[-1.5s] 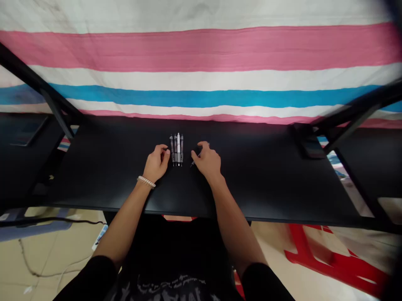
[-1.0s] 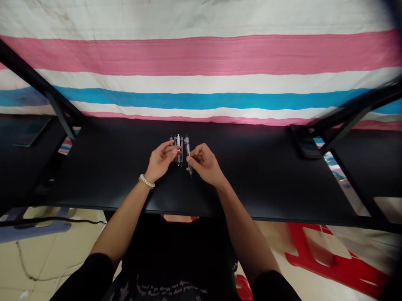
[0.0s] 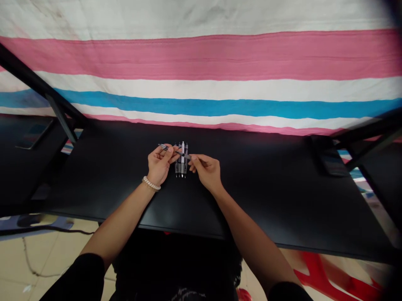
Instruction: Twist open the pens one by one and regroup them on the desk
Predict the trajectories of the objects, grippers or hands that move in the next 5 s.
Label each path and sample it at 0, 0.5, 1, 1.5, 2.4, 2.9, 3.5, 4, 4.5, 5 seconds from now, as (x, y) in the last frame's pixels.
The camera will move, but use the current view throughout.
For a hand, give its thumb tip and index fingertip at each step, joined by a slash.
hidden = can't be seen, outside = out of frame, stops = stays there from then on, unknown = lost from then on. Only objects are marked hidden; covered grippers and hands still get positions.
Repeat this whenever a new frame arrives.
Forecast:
dark gray click pen: (176, 152) (178, 153) (175, 149) (177, 153) (176, 152) (176, 152) (140, 156) (136, 155) (141, 146) (139, 146)
clear pen with gray grip: (186, 161) (186, 161) (186, 161) (186, 161) (186, 161) (186, 161) (186, 161) (186, 158) (195, 157) (200, 153)
left hand: (173, 148)/(171, 147) (175, 148)/(172, 147) (166, 143)/(164, 142) (174, 147)/(171, 145) (173, 147)/(171, 145) (173, 145)/(171, 143) (125, 134)/(132, 140) (119, 134)/(128, 141) (146, 148)/(143, 139) (142, 144)/(140, 140)
right hand: (190, 157)/(187, 154) (191, 157)/(190, 152) (190, 157)/(191, 154) (188, 159)/(188, 156) (188, 158)/(185, 157) (186, 161)/(183, 160) (188, 159)/(187, 160) (186, 164)/(184, 162) (190, 165)/(189, 166) (197, 163)/(195, 161)

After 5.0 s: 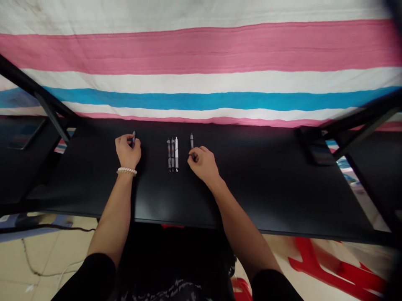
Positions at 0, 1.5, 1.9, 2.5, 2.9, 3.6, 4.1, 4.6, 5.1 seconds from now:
clear pen with gray grip: (192, 147) (167, 145) (165, 145) (166, 146) (165, 145) (166, 146) (145, 153) (143, 146) (139, 140)
left hand: (136, 140)/(134, 137) (160, 139)/(160, 140) (156, 137)/(156, 140) (159, 139)/(160, 139) (158, 137)/(158, 138) (160, 139)/(161, 139) (132, 133)/(141, 139) (148, 139)/(137, 131) (145, 145)/(145, 140)
right hand: (191, 157)/(188, 156) (180, 152)/(179, 148) (181, 152)/(182, 151) (179, 154)/(180, 152) (178, 154)/(177, 154) (180, 153)/(178, 156) (170, 168)/(172, 165) (177, 162)/(176, 160) (179, 166)/(177, 166)

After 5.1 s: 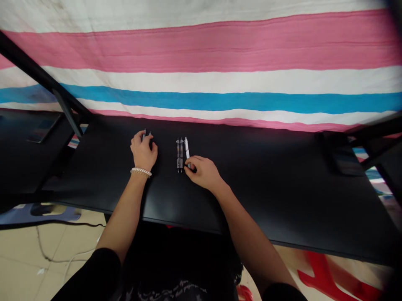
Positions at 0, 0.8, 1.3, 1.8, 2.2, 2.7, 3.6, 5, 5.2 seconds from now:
clear pen with gray grip: (150, 139) (149, 148) stops
white click pen: (188, 154) (178, 144) (180, 145) (182, 144) (182, 145) (177, 142) (182, 145) (180, 144) (167, 151)
left hand: (153, 144)/(154, 139) (164, 136)/(161, 132) (175, 138)/(174, 138) (174, 138)/(173, 137) (174, 137)/(173, 137) (166, 133)/(166, 133) (176, 138)/(176, 138) (169, 131)/(175, 135) (149, 128)/(163, 139)
right hand: (187, 167)/(186, 167) (186, 159)/(185, 155) (193, 153)/(188, 150) (197, 150)/(194, 146) (193, 155)/(195, 145) (194, 152)/(194, 147) (195, 148)/(192, 152) (191, 153)/(187, 158) (180, 167)/(183, 159)

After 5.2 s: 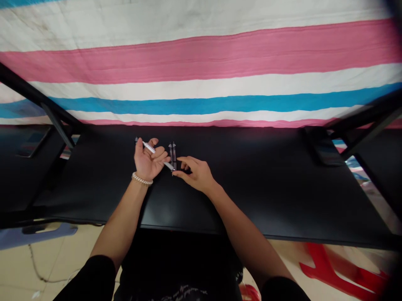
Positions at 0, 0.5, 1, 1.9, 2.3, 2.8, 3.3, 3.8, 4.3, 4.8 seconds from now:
white click pen: (158, 156) (154, 160) (152, 145) (145, 151) stops
clear pen with gray grip: (175, 157) (175, 157) (174, 158) (172, 152) (175, 151) (173, 150) (172, 149) (175, 152) (172, 150) (171, 149)
left hand: (140, 135)/(155, 145) (142, 137)/(151, 142) (155, 153)/(159, 148) (167, 144)/(167, 143) (167, 143)/(166, 144) (166, 143)/(165, 143) (160, 140)/(159, 143) (168, 144)/(166, 144) stops
right hand: (174, 171)/(177, 163) (179, 163)/(179, 161) (176, 168)/(173, 166) (181, 159)/(180, 160) (182, 159)/(181, 153) (182, 157)/(182, 153) (185, 156)/(183, 152) (184, 156)/(182, 155) (182, 158)/(182, 155) (181, 158)/(179, 160)

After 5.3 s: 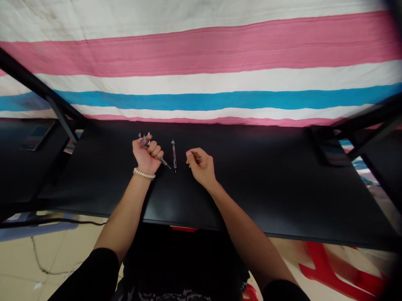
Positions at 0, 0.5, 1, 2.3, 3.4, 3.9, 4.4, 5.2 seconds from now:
clear pen with gray grip: (156, 156) (158, 149) (155, 140) (153, 149) stops
gray click pen: (174, 156) (174, 156) (178, 152) (178, 147) (179, 154) stops
left hand: (141, 136)/(148, 140) (159, 137)/(154, 129) (156, 149)/(162, 144) (176, 142)/(174, 144) (175, 147)/(172, 148) (175, 147)/(173, 147) (173, 145)/(171, 146) (177, 146)/(174, 146)
right hand: (187, 152)/(187, 156) (172, 170)/(171, 165) (178, 165)/(176, 164) (190, 151)/(185, 151) (191, 155)/(189, 151) (190, 157)/(190, 154) (194, 155)/(196, 153) (191, 155)/(191, 153)

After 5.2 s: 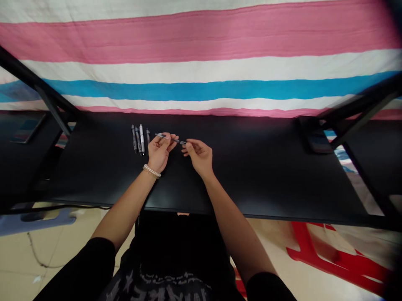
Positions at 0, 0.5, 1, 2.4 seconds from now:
gray click pen: (174, 140) (173, 139) (174, 141) (166, 143)
left hand: (172, 135)/(169, 136) (171, 135)/(169, 136) (169, 135)/(167, 134) (176, 149)/(173, 139)
right hand: (186, 144)/(186, 143) (185, 143)/(184, 147) (181, 147)/(182, 147) (181, 146)/(181, 150)

